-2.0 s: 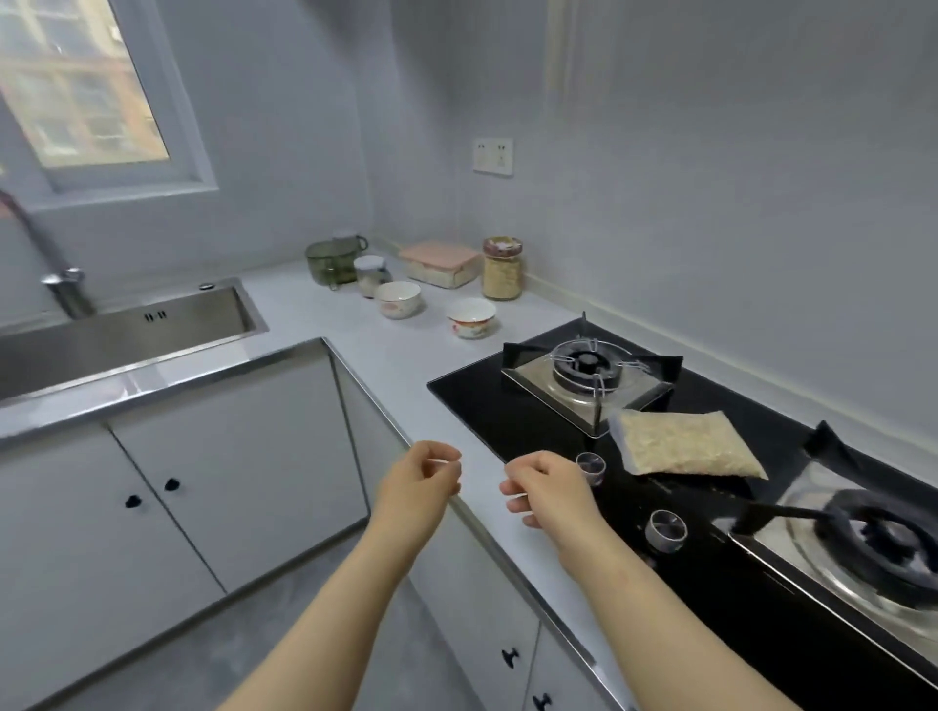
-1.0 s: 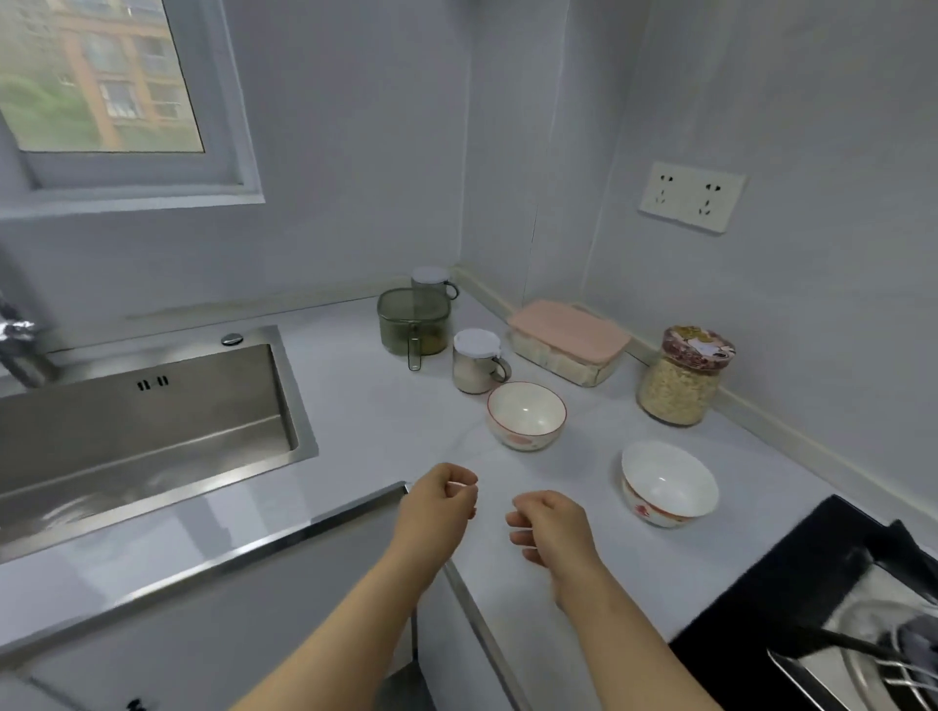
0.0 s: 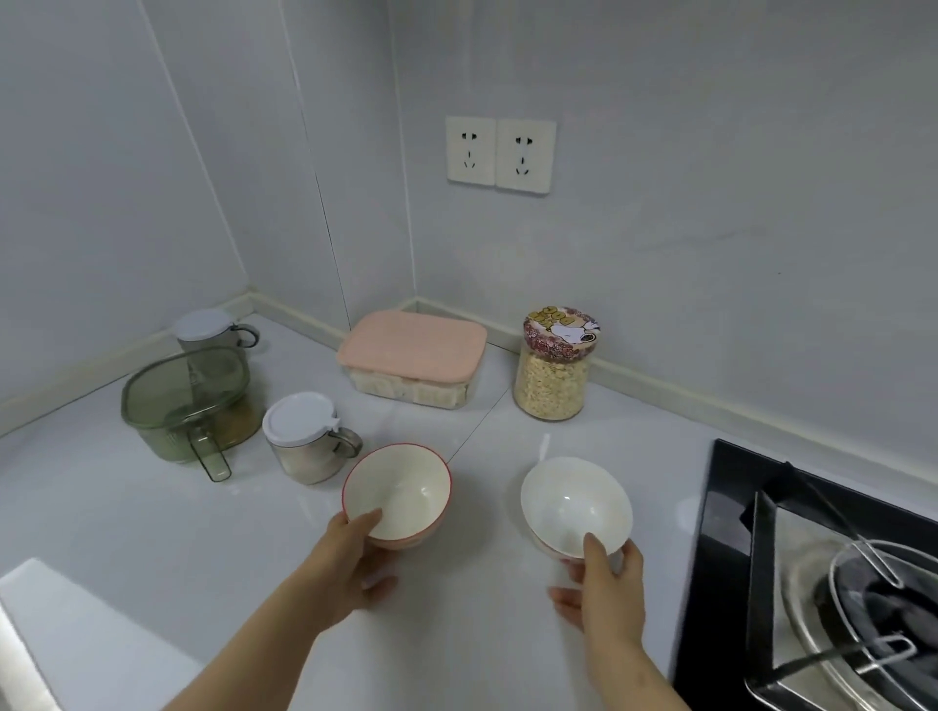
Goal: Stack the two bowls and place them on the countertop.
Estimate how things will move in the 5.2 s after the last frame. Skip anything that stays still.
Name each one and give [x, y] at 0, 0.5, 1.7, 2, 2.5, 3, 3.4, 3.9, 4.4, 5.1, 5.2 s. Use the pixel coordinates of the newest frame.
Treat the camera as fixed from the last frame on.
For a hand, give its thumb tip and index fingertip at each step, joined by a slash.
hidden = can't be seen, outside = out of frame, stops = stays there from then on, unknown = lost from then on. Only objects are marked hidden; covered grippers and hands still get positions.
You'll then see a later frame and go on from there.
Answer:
red-rimmed bowl: [397, 495] [401, 497] [512, 475] [511, 481] [511, 480] [509, 486] [518, 525] [637, 664] hidden hidden hidden
white bowl with orange pattern: [576, 509] [513, 494] [510, 532] [509, 535] [507, 532] [505, 546] [543, 618] outside hidden hidden hidden
left hand: [383, 514]/[383, 513] [375, 512]/[370, 511] [457, 460]/[467, 452] [454, 469]/[467, 455] [481, 474]/[474, 466] [462, 495]/[471, 479] [474, 552]/[481, 523] [579, 705]/[585, 637] unknown
right hand: [590, 537]/[606, 522] [557, 502]/[534, 519] [554, 505]/[531, 535] [557, 504]/[535, 532] [572, 487]/[550, 506] [541, 520]/[530, 495] [558, 552]/[538, 521] outside/[687, 680] unknown

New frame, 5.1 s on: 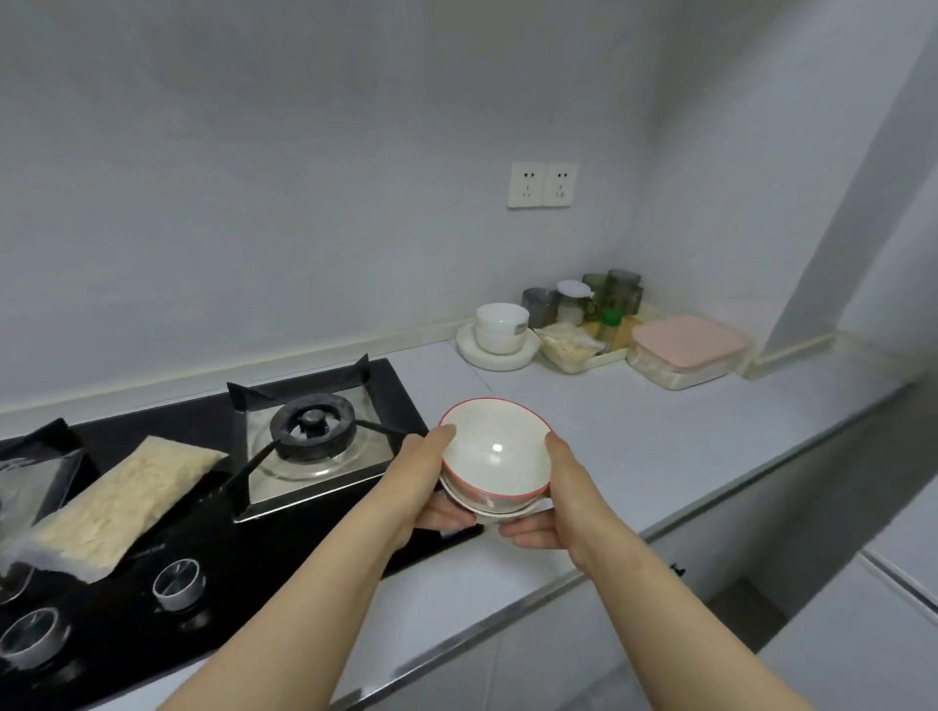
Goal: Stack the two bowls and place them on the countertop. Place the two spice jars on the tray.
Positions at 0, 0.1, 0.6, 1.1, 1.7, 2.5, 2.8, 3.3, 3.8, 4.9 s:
red-rimmed bowl: [495, 453] [515, 415] [539, 299] [529, 263] [509, 290] [505, 296] [508, 293] [512, 287] [521, 280] hidden
white bowl with orange pattern: [495, 510] [513, 466] [539, 335] [529, 296] [514, 318] [508, 324] [511, 320] [516, 313] [511, 302] hidden
left hand: [452, 425]/[453, 437] [472, 388]/[470, 403] [508, 287]/[515, 297] [506, 261]/[506, 267] [490, 291]/[490, 297] [491, 290]/[480, 307] [493, 287]/[481, 300] [501, 284]/[489, 286] [491, 292]/[479, 294] outside
right hand: [548, 431]/[526, 447] [559, 397]/[542, 408] [567, 292]/[557, 301] [544, 262]/[537, 271] [523, 281]/[515, 297] [521, 298]/[519, 304] [523, 294]/[519, 301] [528, 285]/[519, 289] [517, 292]/[509, 296] outside

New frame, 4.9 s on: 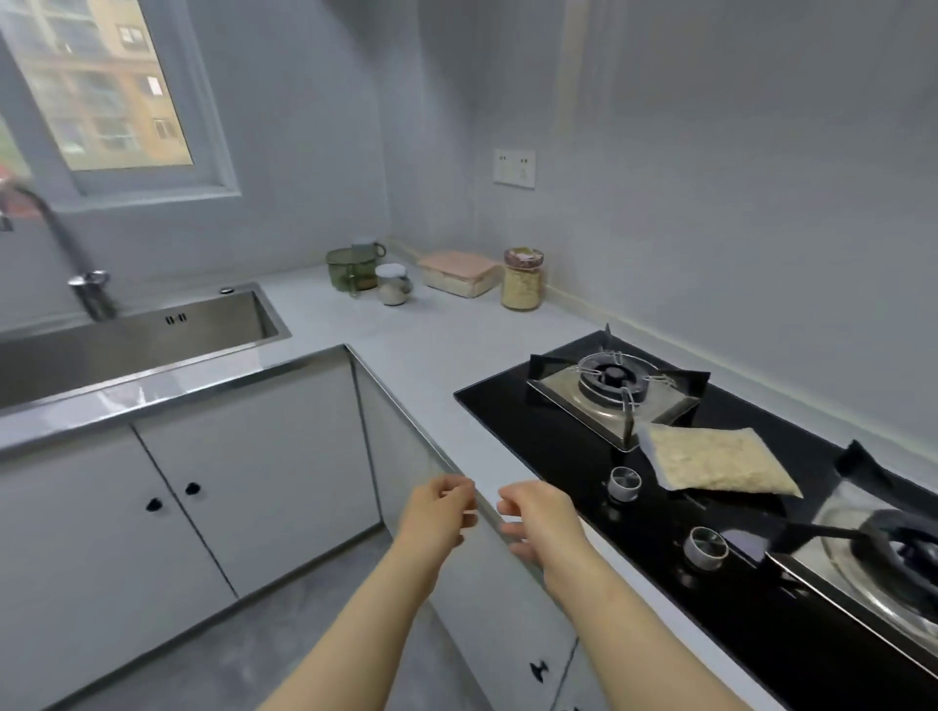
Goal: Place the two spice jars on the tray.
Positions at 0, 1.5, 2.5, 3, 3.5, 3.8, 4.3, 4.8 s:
white-lidded spice jar: [393, 284] [393, 284] [395, 260] [397, 256] [398, 256] [395, 257] [402, 278] [405, 280]
white-lidded spice jar: [365, 248] [365, 248] [363, 240] [369, 258] [373, 226] [375, 236] [381, 301] [385, 303]
left hand: [467, 483]/[479, 485] [349, 270]/[353, 269] [366, 228]/[368, 228] [373, 246]/[370, 234] [374, 215]/[367, 194] [367, 223]/[370, 199] [371, 286]/[385, 265] [374, 286]/[392, 267]
right hand: [509, 498]/[499, 498] [392, 280]/[402, 279] [397, 259]/[393, 263] [399, 255]/[395, 258] [396, 255]/[391, 258] [396, 256]/[390, 258] [401, 280]/[396, 282] [404, 279]/[399, 284]

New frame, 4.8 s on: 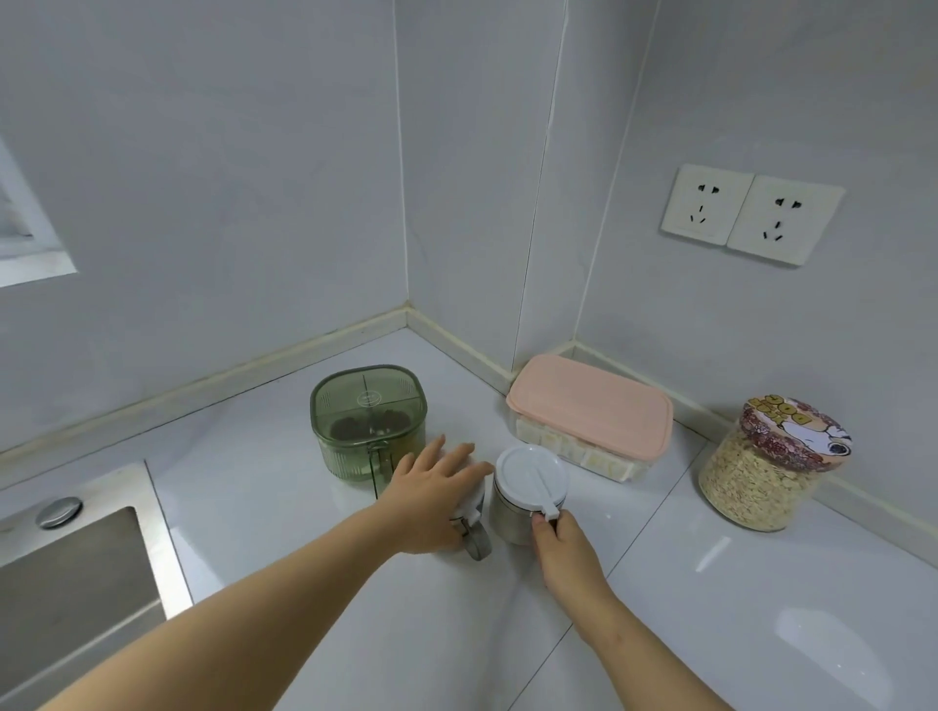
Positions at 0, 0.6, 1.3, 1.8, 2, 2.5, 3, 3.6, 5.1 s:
white-lidded spice jar: [528, 493] [528, 496] [533, 498] [570, 560] [634, 636] hidden hidden hidden hidden
white-lidded spice jar: [460, 510] [442, 494] [444, 494] [469, 514] [503, 575] hidden hidden hidden hidden
left hand: [460, 523]/[491, 457] [477, 537]/[453, 542] [436, 491]/[446, 538] [453, 506]/[466, 541] [490, 544]/[504, 604] outside unknown
right hand: [536, 505]/[528, 524] [534, 506]/[527, 514] [538, 503]/[540, 540] [584, 551]/[595, 599] [649, 623]/[661, 703] unknown

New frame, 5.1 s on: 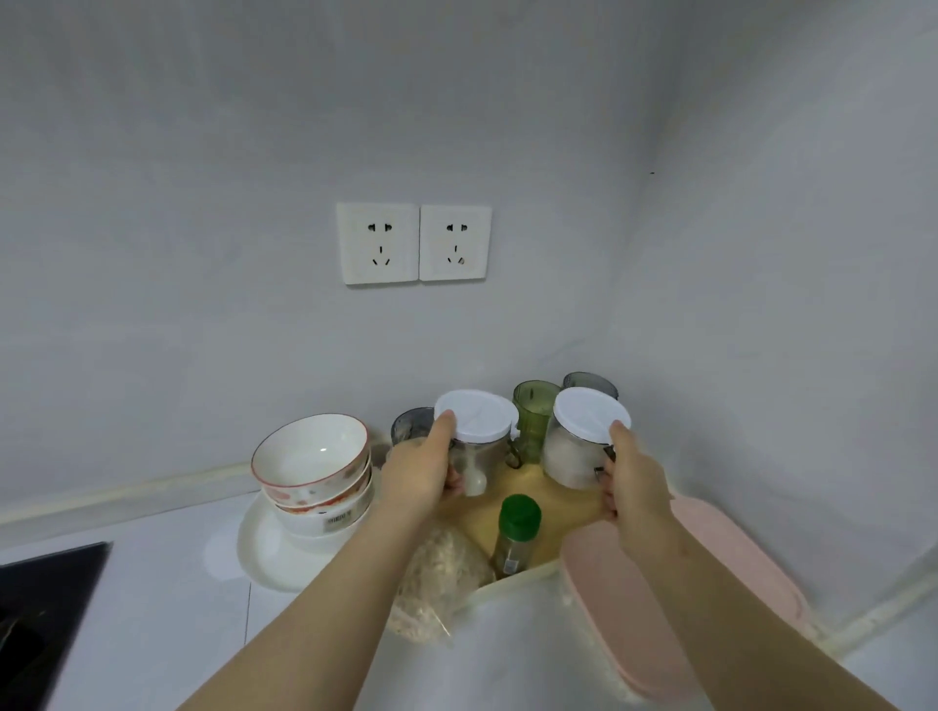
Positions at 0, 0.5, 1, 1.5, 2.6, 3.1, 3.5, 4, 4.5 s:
white-lidded spice jar: [585, 435] [573, 455] [551, 473] [574, 486] [586, 479] [609, 470] [635, 457] stops
white-lidded spice jar: [476, 437] [488, 449] [483, 458] [493, 468] [528, 480] [548, 482] [548, 478] [560, 482] [557, 480]
small green-capped spice bottle: [516, 534] [516, 534] [516, 534] [516, 534] [516, 534] [516, 534] [516, 534] [519, 532] [508, 516]
left hand: [449, 410]/[460, 454] [466, 423]/[473, 469] [463, 434]/[469, 478] [448, 427]/[473, 485] [508, 463]/[494, 496] [531, 466]/[531, 479] [539, 474]/[538, 485] [557, 526]/[538, 464] [523, 521]/[525, 479]
right hand: [611, 425]/[596, 448] [595, 432]/[593, 467] [567, 445]/[569, 471] [608, 449]/[606, 483] [572, 485]/[587, 437] [599, 466]/[608, 431] [536, 490]/[538, 437] [571, 506]/[535, 450] [548, 491]/[556, 449]

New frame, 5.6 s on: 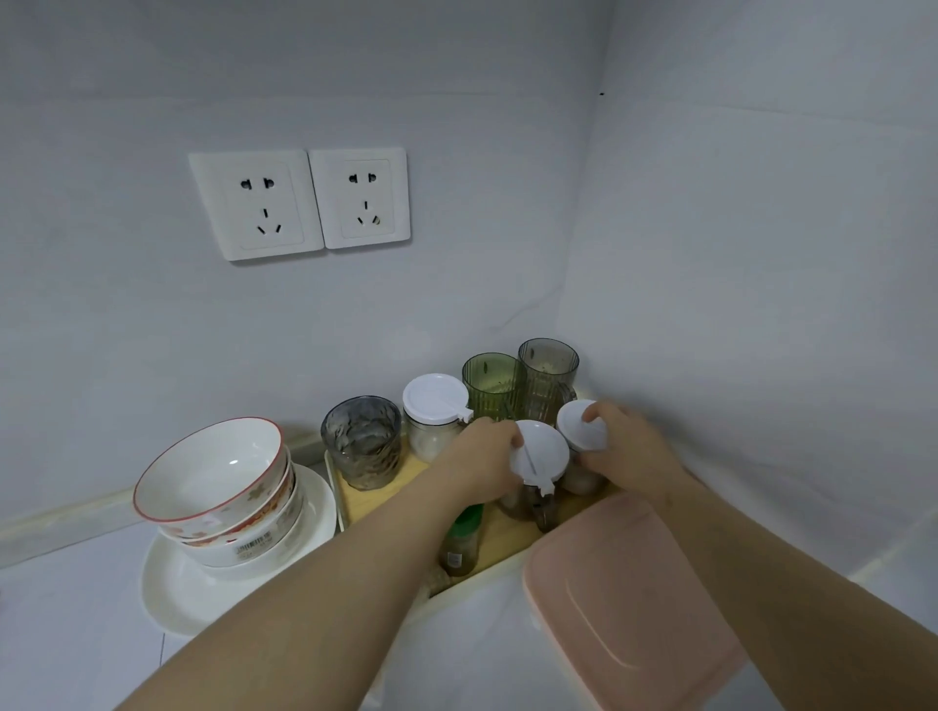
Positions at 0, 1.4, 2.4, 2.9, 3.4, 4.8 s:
white-lidded spice jar: [585, 443] [595, 440] [598, 434] [609, 424] stops
white-lidded spice jar: [535, 466] [551, 465] [556, 464] [535, 474] [535, 477] [546, 498]
small green-capped spice bottle: [462, 538] [462, 538] [462, 538] [462, 538] [476, 524] hidden
left hand: [522, 480]/[522, 431] [569, 481]/[536, 413] [584, 477]/[537, 416] [484, 441]/[469, 419] [485, 529]/[485, 480] [347, 500]/[349, 471]
right hand: [575, 453]/[583, 415] [645, 453]/[604, 419] [641, 442]/[614, 410] [557, 437]/[540, 426] [567, 446]/[553, 436] [434, 473]/[416, 449]

